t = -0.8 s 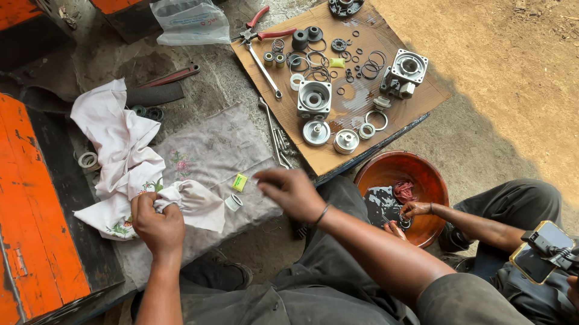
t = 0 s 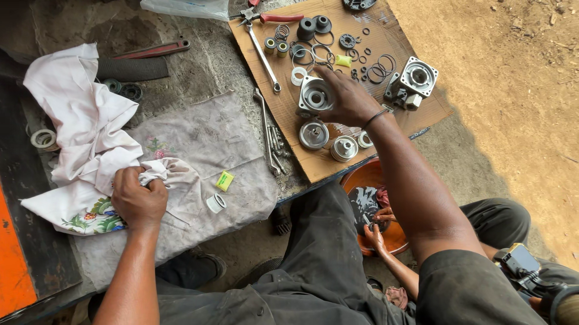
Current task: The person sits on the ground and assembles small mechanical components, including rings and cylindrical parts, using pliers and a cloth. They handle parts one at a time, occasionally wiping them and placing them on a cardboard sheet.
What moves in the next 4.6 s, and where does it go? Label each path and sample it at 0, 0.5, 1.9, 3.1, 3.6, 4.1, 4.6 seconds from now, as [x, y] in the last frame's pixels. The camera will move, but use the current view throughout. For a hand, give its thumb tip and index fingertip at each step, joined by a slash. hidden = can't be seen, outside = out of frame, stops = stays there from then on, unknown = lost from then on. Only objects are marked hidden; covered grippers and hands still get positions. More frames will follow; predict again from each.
square silver metal housing: [317, 96] [358, 96] [347, 108] stops
small white rag: [172, 178] [172, 177] [159, 176] [166, 237] [197, 231] [161, 228] [139, 204]
thin metal pin: [177, 218] [177, 218] hidden hidden hidden [195, 249] hidden
left hand: [148, 181]/[143, 175] [147, 182]/[144, 176] [143, 189]/[135, 189] [157, 225]/[155, 224] [205, 250]/[197, 244] [138, 237]/[133, 233] [201, 222]/[185, 205]
right hand: [319, 119]/[316, 67] [355, 118]/[366, 73] [288, 183]/[284, 158] [194, 254]/[181, 240] [204, 222]/[198, 229] [212, 247]/[201, 244] [244, 228]/[244, 224]

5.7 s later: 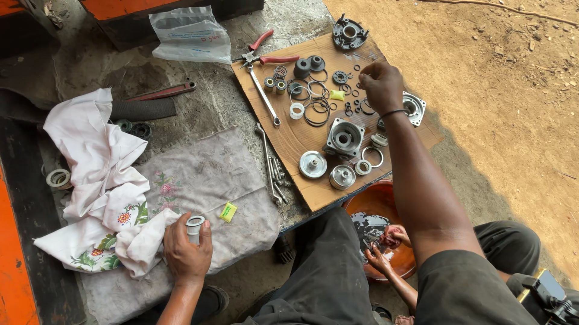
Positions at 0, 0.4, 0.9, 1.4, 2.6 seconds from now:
white cylindrical sleeve: [194, 227] [198, 226] [200, 224] [203, 222] [204, 220]
right hand: [361, 75]/[362, 75] [298, 77]/[298, 72] [284, 69]/[282, 70] [286, 70]/[285, 56] [283, 73]/[284, 61]

